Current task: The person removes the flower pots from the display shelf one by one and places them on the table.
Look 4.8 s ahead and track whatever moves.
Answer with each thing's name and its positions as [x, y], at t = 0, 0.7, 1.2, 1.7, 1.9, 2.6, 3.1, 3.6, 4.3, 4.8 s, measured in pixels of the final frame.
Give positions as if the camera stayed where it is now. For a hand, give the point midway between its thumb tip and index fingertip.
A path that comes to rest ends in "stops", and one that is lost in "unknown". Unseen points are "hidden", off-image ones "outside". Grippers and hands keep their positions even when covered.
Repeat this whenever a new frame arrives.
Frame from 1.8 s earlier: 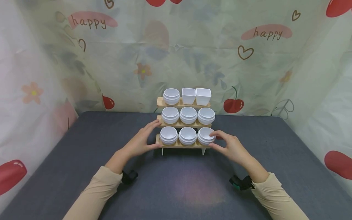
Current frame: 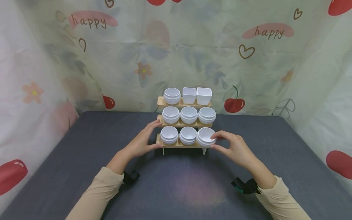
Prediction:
round white flower pot: [206, 137] [201, 143] [195, 149] [187, 156] [184, 158] [176, 162] [172, 162] [167, 162] [160, 162] [158, 162]
right hand: [210, 142] [205, 147] [200, 154] [193, 160] [190, 161] [182, 164] [177, 165] [172, 165] [166, 164] [164, 163]

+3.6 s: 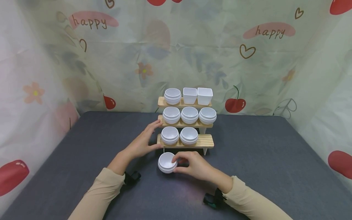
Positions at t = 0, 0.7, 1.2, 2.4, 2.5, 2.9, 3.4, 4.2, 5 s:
round white flower pot: [168, 163] [161, 163] [159, 162] stops
right hand: [173, 165] [167, 164] [165, 164] [164, 163] [164, 162] [166, 160] [172, 156] [194, 140] [197, 135]

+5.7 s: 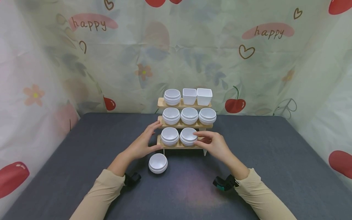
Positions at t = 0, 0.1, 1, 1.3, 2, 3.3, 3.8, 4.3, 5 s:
round white flower pot: [189, 137] [189, 137] [189, 137] [190, 137] [190, 138] [189, 142] [188, 145] [187, 147] [187, 149]
right hand: [193, 137] [193, 138] [194, 140] [194, 139] [194, 141] [193, 145] [193, 147] [193, 149] [192, 151]

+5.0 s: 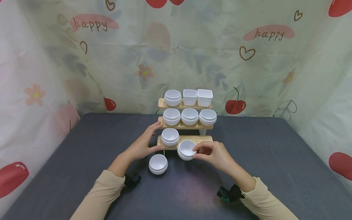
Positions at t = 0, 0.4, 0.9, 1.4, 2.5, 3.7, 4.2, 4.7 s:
round white flower pot: [187, 150] [186, 151] [185, 153] [183, 156] [181, 159] [178, 162] stops
right hand: [193, 152] [192, 153] [191, 155] [189, 158] [186, 161] [184, 163] stops

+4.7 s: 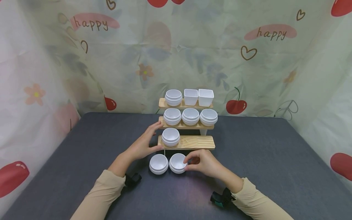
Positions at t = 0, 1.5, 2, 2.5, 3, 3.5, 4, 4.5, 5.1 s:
right hand: [184, 164] [184, 163] [185, 158] [186, 148] [183, 140] [179, 137] [177, 137] stops

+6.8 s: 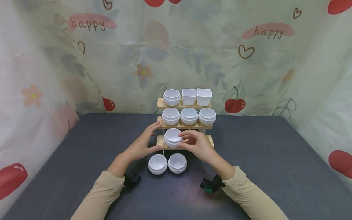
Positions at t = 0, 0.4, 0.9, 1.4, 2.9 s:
round white flower pot: [173, 138] [175, 138] [176, 140] [178, 140] [186, 142]
right hand: [178, 139] [179, 140] [181, 141] [183, 141] [191, 144]

